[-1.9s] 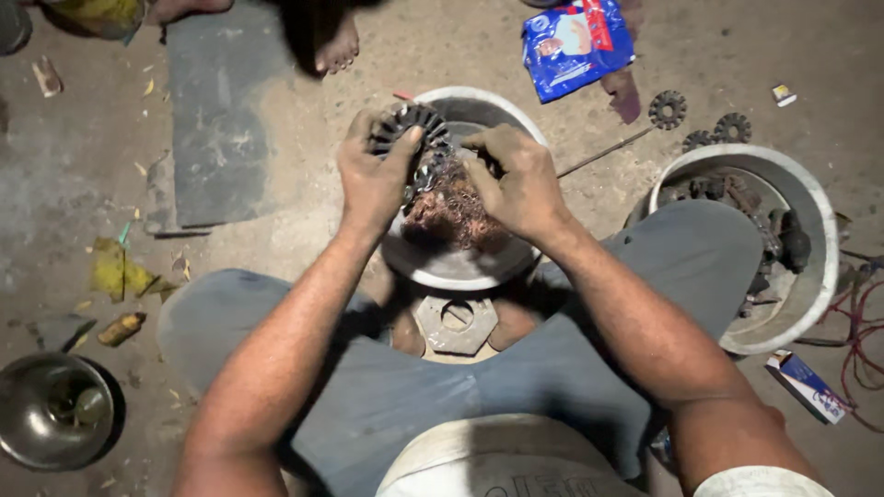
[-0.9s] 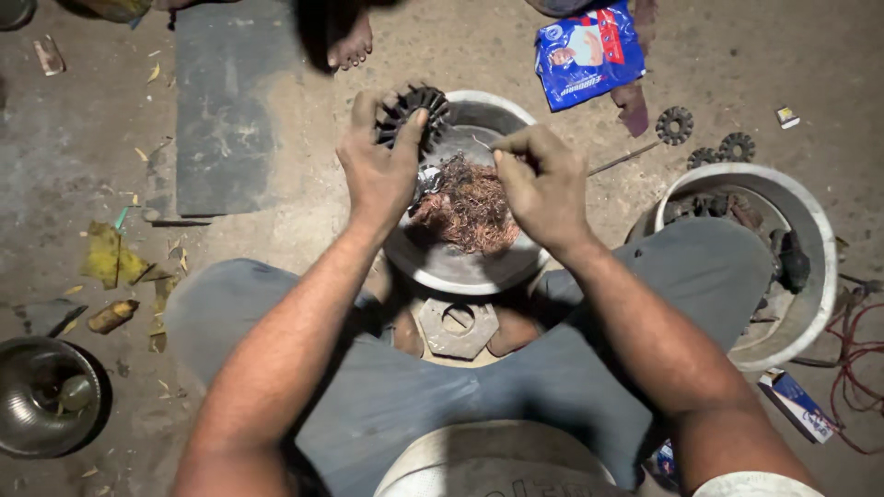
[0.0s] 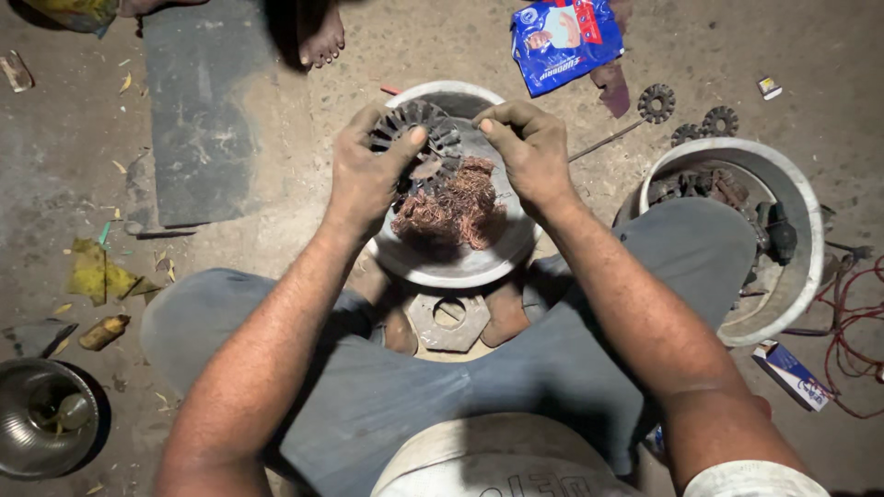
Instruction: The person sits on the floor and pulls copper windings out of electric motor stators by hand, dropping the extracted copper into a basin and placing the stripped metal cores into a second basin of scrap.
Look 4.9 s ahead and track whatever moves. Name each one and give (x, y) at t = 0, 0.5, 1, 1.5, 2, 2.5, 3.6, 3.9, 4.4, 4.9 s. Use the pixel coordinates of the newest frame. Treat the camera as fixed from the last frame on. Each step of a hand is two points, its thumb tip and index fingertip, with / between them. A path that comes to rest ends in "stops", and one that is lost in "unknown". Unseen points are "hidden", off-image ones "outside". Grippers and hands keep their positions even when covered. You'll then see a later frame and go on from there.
round slotted stator core: (416, 145) (419, 156) (431, 163) (420, 151) (417, 152) (398, 132) (405, 127) (404, 127) (409, 139) (415, 145)
left hand: (421, 132)/(413, 116) (428, 142)/(418, 126) (438, 156)/(426, 147) (423, 142)/(417, 130) (418, 143)/(408, 132) (399, 116)/(394, 101) (410, 118)/(391, 99) (412, 117)/(393, 103) (417, 124)/(404, 115) (417, 132)/(407, 123)
right hand: (483, 126)/(479, 124) (481, 128)/(477, 134) (482, 140)/(479, 148) (470, 153)/(463, 153) (469, 157)/(478, 170) (483, 137)/(495, 148) (471, 148)/(463, 127) (457, 149)/(454, 132) (468, 137)/(472, 141) (463, 138)/(466, 145)

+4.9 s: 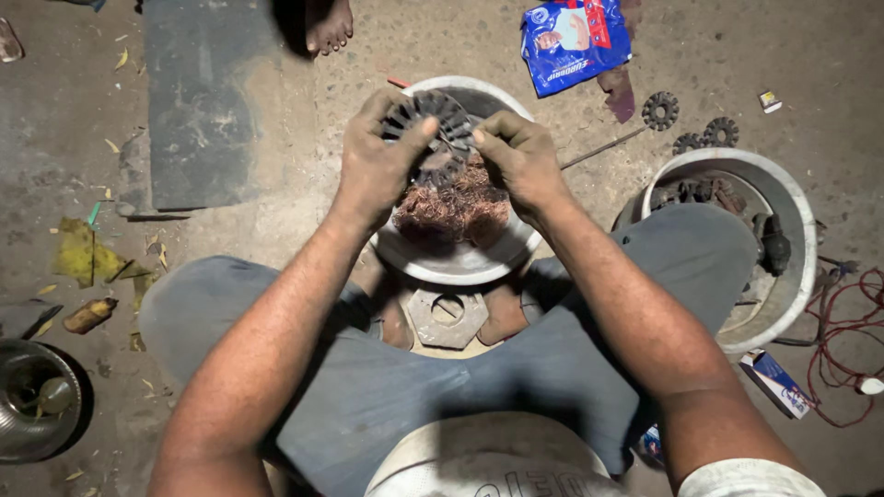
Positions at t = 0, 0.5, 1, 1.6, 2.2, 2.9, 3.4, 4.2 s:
round slotted stator core: (431, 138) (412, 132) (390, 126) (395, 92) hidden hidden hidden hidden
tangled bundle of dark copper wire: (457, 193) (457, 193) (465, 179) (465, 170) (448, 182) (474, 189) (483, 161) (450, 172)
left hand: (434, 126)/(424, 116) (353, 85)/(417, 104) (363, 96)/(384, 103) (430, 97)/(406, 81) (455, 136)/(435, 115) (511, 205)/(506, 155) (488, 111)/(464, 134) (450, 72)/(441, 117)
right hand: (477, 134)/(479, 141) (543, 101)/(543, 107) (459, 198)/(464, 151) (556, 106)/(547, 111) (472, 153)/(455, 133) (530, 154)/(522, 143) (493, 160)/(488, 111) (451, 176)/(432, 161)

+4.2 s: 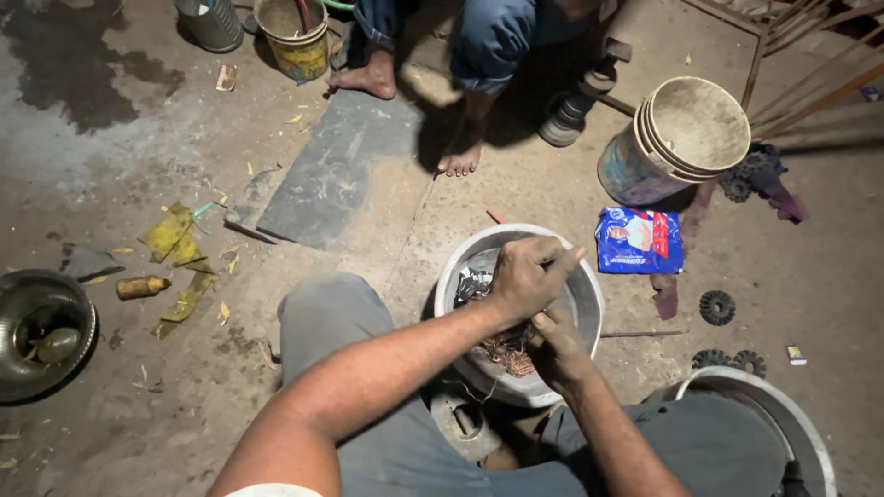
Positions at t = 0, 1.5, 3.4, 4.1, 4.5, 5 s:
tangled bundle of dark copper wire: (543, 306) (585, 305) (523, 306) (532, 308) (581, 290) (613, 285)
left hand: (575, 241)/(551, 265) (594, 304)/(583, 283) (474, 237)/(471, 231) (539, 308)/(555, 286) (570, 290)/(574, 264) (578, 323)/(592, 291)
right hand: (537, 310)/(520, 292) (611, 301)/(614, 285) (519, 344)/(522, 319) (581, 282)/(590, 299) (619, 274)/(585, 272) (657, 275)/(608, 260)

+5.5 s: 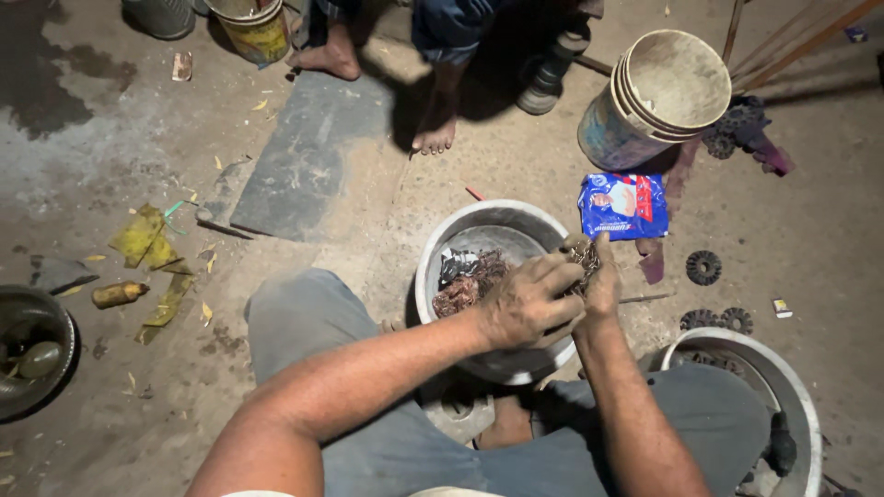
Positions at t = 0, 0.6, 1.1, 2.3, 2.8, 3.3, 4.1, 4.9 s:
tangled bundle of dark copper wire: (580, 262) hidden hidden (553, 279) (542, 271) (481, 265) (485, 281) (533, 260)
left hand: (578, 321)/(574, 305) (595, 304)/(597, 270) (600, 281)/(587, 252) (545, 243)/(540, 256) (552, 256)/(546, 262) (508, 235)/(491, 234) (518, 270)/(508, 256) (470, 289)/(458, 272)
right hand: (611, 238)/(575, 246) (583, 253)/(568, 240) (596, 236)/(575, 229) (567, 246)/(554, 260) (578, 244)/(577, 256) (696, 271)/(688, 275) (778, 469)/(776, 465) (695, 463)/(694, 469)

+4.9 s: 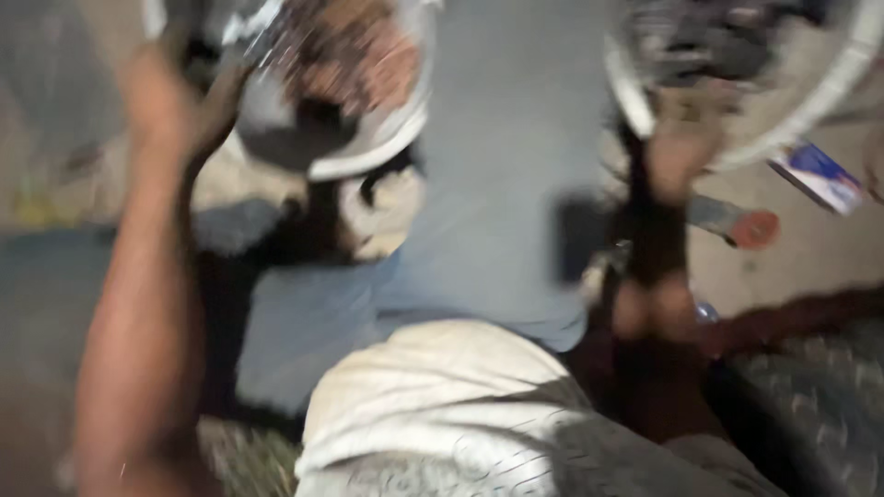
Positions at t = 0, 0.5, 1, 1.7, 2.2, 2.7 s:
metal basin of dark scrap parts: (739, 41) (739, 41) (739, 41) (720, 31) stops
left hand: (241, 60)/(206, 48) (203, 105)/(203, 124) (238, 101)/(230, 89) (290, 145)/(269, 123) (156, 45)/(106, 15) (252, 80)/(207, 24)
right hand: (677, 77)/(679, 84) (631, 71)/(639, 81) (630, 76)/(641, 89) (676, 64)/(683, 77) outside (682, 21)/(665, 44)

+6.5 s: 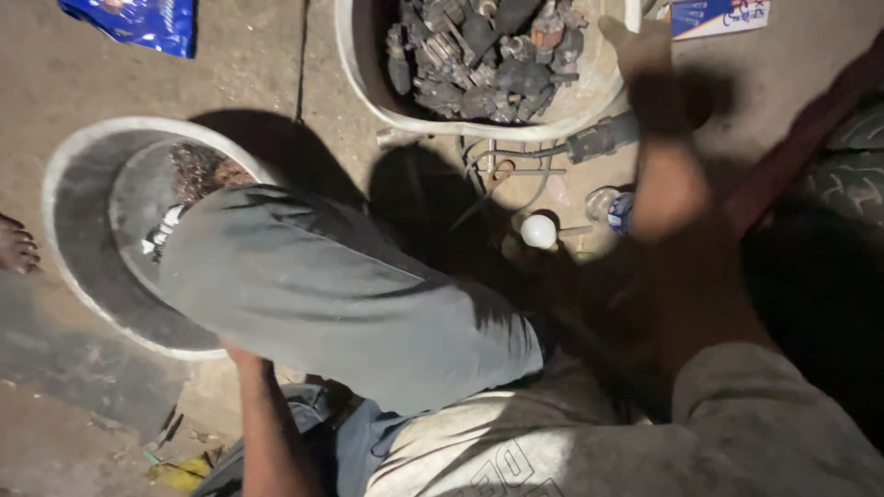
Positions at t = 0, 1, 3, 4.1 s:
metal basin of dark scrap parts: (486, 41) (413, 25) (423, 58) (436, 91)
left hand: (250, 270)/(229, 250) (270, 265)/(252, 248) (351, 48)/(339, 39) (189, 366)/(168, 358)
right hand: outside/(603, 0) outside (409, 145)/(428, 165) (449, 87)/(472, 56)

